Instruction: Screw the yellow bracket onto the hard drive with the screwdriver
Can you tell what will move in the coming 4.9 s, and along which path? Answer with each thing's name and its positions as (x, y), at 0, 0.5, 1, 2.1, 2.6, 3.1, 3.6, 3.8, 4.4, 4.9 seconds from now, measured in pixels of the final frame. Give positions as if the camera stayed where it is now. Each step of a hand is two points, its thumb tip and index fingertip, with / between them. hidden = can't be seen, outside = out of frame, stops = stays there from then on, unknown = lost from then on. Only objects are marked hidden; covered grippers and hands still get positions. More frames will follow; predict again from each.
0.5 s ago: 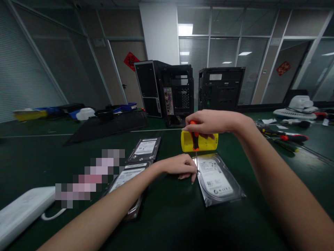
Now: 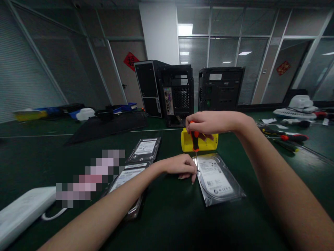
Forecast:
left hand: (197, 173)/(193, 184) (197, 174)/(194, 184) (197, 173)/(193, 184) (198, 174)/(193, 185) (196, 174)/(194, 185) (197, 166)/(192, 174) (197, 166)/(195, 170) (196, 165)/(196, 170) (199, 167)/(198, 170) (199, 168)/(199, 171)
right hand: (188, 130)/(193, 136) (188, 135)/(193, 137) (188, 127)/(190, 131) (190, 133)/(195, 139) (182, 124)/(193, 139) (186, 132)/(196, 142) (191, 133)/(192, 138) (185, 133)/(196, 139) (187, 130)/(189, 137) (183, 131)/(197, 138)

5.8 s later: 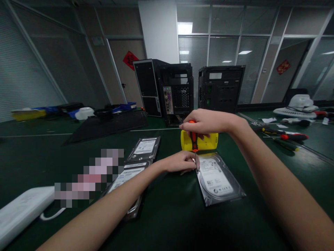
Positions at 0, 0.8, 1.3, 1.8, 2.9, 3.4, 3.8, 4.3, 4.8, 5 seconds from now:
orange and black screwdriver: (194, 143) (195, 143) (197, 142) (198, 143) (193, 144) (194, 145) (196, 144) (195, 144) (205, 116) (227, 99)
left hand: (198, 167)/(198, 170) (198, 167)/(198, 171) (198, 167)/(199, 170) (198, 167)/(199, 171) (200, 168)/(199, 171) (199, 168)/(199, 171) (201, 167)/(200, 170) (201, 168)/(200, 170) (196, 156)/(198, 158) (195, 153)/(196, 156)
right hand: (183, 131)/(192, 137) (184, 132)/(193, 137) (183, 132)/(191, 135) (191, 126)/(194, 132) (182, 127)/(189, 136) (183, 136)/(191, 138) (184, 133)/(188, 137) (180, 136)/(193, 139) (205, 106)/(203, 105) (223, 72)/(221, 87)

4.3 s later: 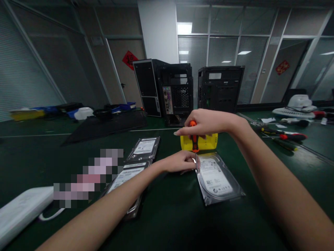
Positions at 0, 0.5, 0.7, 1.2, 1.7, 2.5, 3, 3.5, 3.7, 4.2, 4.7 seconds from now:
orange and black screwdriver: (195, 144) (204, 116) (227, 99) hidden hidden (216, 147) (219, 151) hidden hidden hidden (201, 146)
left hand: (201, 167)/(200, 170) (196, 156)/(198, 158) (195, 153)/(196, 156) (188, 150)/(188, 158) (186, 154)/(184, 160) (186, 148)/(182, 148) (186, 150)/(181, 150) (187, 153)/(182, 152) stops
right hand: (180, 136)/(193, 139) (205, 106)/(203, 105) (222, 72)/(221, 87) (201, 143)/(202, 144) (209, 145)/(206, 143) (216, 149)/(216, 148) (219, 152)/(216, 151) (202, 149)/(199, 143) (194, 149)/(193, 145) (191, 151)/(193, 147) (199, 148)/(199, 148)

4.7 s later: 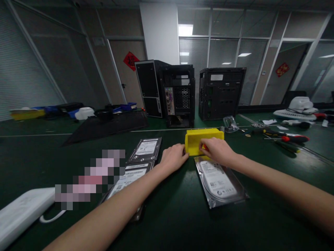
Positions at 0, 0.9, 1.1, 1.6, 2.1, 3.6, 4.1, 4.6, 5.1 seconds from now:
orange and black screwdriver: (204, 147) (262, 183) (262, 184) (262, 184) (262, 185) (264, 183) (266, 184) (265, 185) (269, 184)
left hand: (189, 154)/(185, 154) (198, 156)/(191, 165) (200, 159)/(193, 167) stops
right hand: (202, 149)/(202, 149) (232, 165)/(230, 167) (231, 166)/(229, 169) (231, 165)/(229, 168) (230, 165)/(229, 168) (232, 166)/(228, 168) (231, 165)/(231, 171) (232, 165)/(228, 169) (235, 170)/(229, 171)

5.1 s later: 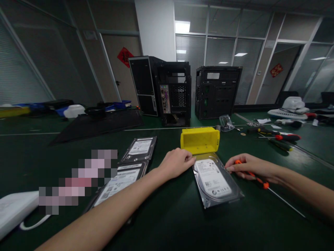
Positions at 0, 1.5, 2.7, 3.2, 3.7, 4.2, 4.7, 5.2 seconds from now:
orange and black screwdriver: (263, 183) (261, 183) (258, 182) (260, 184) (258, 185) (256, 187) (258, 188) (260, 189)
right hand: (230, 170)/(225, 171) (228, 166)/(223, 168) (227, 162)/(226, 165) (226, 167)/(223, 169) (225, 165)/(222, 169) stops

